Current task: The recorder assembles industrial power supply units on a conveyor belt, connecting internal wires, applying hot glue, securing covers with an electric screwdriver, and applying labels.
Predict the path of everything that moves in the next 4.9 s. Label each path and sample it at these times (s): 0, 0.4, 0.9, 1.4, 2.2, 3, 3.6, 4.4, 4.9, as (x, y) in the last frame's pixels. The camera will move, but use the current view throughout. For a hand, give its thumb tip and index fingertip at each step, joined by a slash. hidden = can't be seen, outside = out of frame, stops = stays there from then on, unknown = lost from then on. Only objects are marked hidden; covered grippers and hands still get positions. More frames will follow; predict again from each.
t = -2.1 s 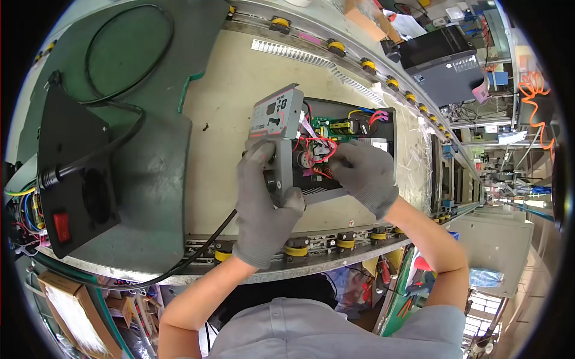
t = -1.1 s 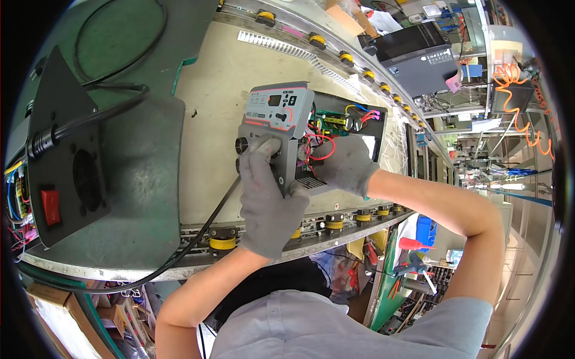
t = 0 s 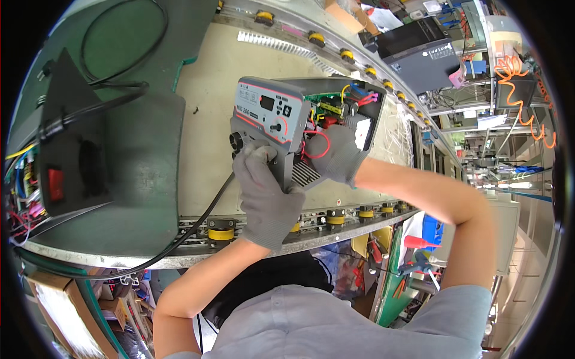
small gray power supply unit: (305, 130) (313, 139) (303, 153) (340, 124) (139, 7) (276, 36) stops
large gray power supply unit with metal bar: (56, 157) (56, 157) (56, 157) (40, 173) (141, 151) (263, 158) (211, 176) (219, 165) (277, 174)
dark green pallet: (126, 121) (126, 121) (126, 121) (82, 129) (93, 125) (201, 124) (214, 105) (242, 106) (223, 112)
left hand: (284, 182)/(268, 151) (274, 192)/(261, 165) (259, 193)/(246, 164) unknown
right hand: (314, 153)/(316, 153) (386, 108)/(382, 94) (349, 151)/(338, 142) (372, 89)/(366, 85) outside (377, 252)/(375, 251) (287, 269)/(285, 272) (307, 258)/(304, 257) (431, 241)/(427, 220)

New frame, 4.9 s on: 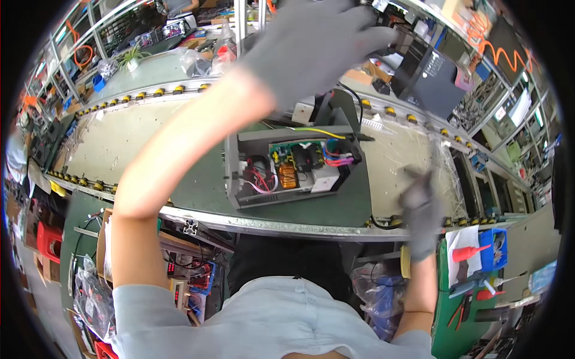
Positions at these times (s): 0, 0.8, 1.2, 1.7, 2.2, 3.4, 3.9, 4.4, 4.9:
small gray power supply unit: (301, 109) (281, 92) (264, 49) (284, 107) (295, 105) (289, 97) (293, 104) (298, 116) (302, 114)
large gray power supply unit with metal bar: (292, 166) (292, 166) (292, 166) (292, 166) (306, 163) (309, 167) (298, 166) (305, 172) (311, 171)
left hand: (333, 67)/(367, 34) (273, 70)/(277, 64) (253, 29)/(251, 27) (274, 86)/(276, 84) (249, 76)/(248, 66) (254, 90)/(253, 95) (255, 99)/(255, 97) (254, 115)/(252, 108) (297, 104)/(302, 101)
right hand: (414, 188)/(408, 174) (314, 135)/(304, 127) (358, 119)/(357, 114) (372, 141)/(368, 132) (371, 139)/(369, 135) (366, 182)/(376, 167) (363, 154)/(361, 155) (363, 159)/(365, 160) (353, 113)/(346, 103)

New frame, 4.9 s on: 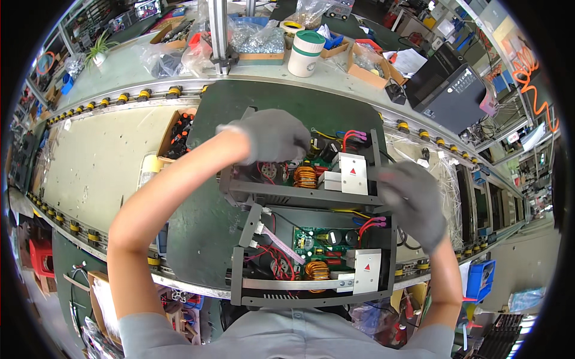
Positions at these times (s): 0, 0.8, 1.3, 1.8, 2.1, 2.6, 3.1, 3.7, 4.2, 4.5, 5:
left hand: (298, 156)/(304, 143) (299, 153)/(297, 154) (290, 156)/(292, 157) (295, 139)/(296, 148) (289, 134)/(291, 138) (284, 155)/(286, 153) (273, 156)/(283, 154) (279, 156)/(280, 152) (298, 147)/(292, 143) (296, 147)/(294, 144) (297, 159)/(298, 158)
right hand: (380, 189)/(373, 174) (333, 166)/(320, 169) (320, 162)/(310, 155) (313, 161)/(300, 161) (312, 161)/(302, 162) (314, 162)/(309, 160) (308, 165)/(308, 166) (302, 156)/(308, 151) (327, 158)/(316, 158) (324, 166)/(315, 166) (330, 166)/(321, 168)

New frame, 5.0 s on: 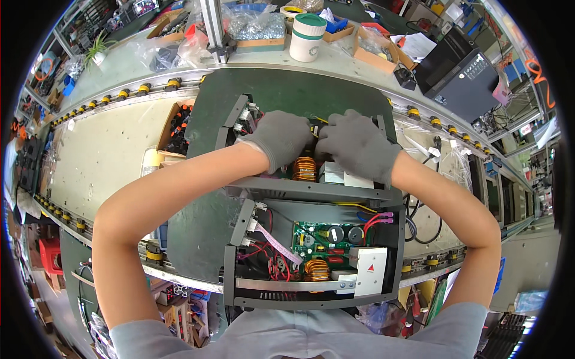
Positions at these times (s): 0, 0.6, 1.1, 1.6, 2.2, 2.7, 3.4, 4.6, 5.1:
blue hot glue gun: hidden hidden hidden hidden hidden (466, 322) (500, 327) (347, 130) (371, 118)
left hand: (299, 148)/(300, 146) (293, 144)/(303, 140) (312, 200)/(317, 191) (306, 250)/(310, 243) (299, 235)/(303, 233) (295, 229)/(303, 221) (211, 142)/(202, 120) (237, 190)/(225, 153) (234, 186)/(223, 150)
right hand: (333, 155)/(324, 157) (327, 149)/(316, 150) (370, 260)/(352, 261) (342, 258)/(334, 251) (400, 240)/(381, 240) (454, 324)/(458, 325) (480, 334)/(490, 316) (360, 160)/(367, 144) (389, 164)/(392, 146)

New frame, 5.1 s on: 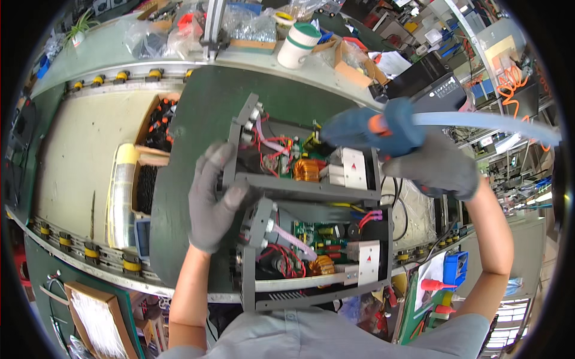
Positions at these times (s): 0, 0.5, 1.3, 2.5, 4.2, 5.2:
blue hot glue gun: (377, 130) (373, 287) (369, 272) (443, 300) hidden hidden
left hand: (247, 185)/(228, 148) (246, 175)/(228, 142) (247, 174)/(229, 140) (219, 194)/(203, 166) (165, 217)/(154, 209) (152, 233)/(152, 226)
right hand: (392, 168)/(390, 154) (398, 286)/(404, 257) (389, 275)/(396, 250) (433, 300)/(437, 294) unknown

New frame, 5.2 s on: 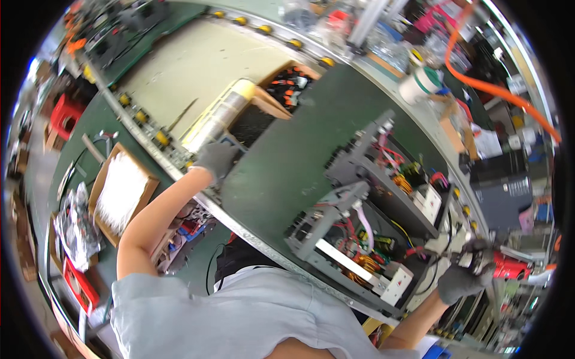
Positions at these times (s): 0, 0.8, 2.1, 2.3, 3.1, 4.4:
red power screwdriver: (496, 265) (482, 301) (496, 274) (498, 264) (502, 237) (493, 201)
left hand: (228, 159)/(231, 155) (205, 145)/(220, 138) (421, 206)/(406, 223) (426, 206)/(408, 222) (417, 132)/(406, 132) (397, 149)/(396, 145)
right hand: (489, 268)/(484, 245) (484, 309)/(493, 265) (506, 284)/(514, 255) (506, 274)/(515, 244) (511, 245)/(519, 220) (493, 191)/(494, 172)

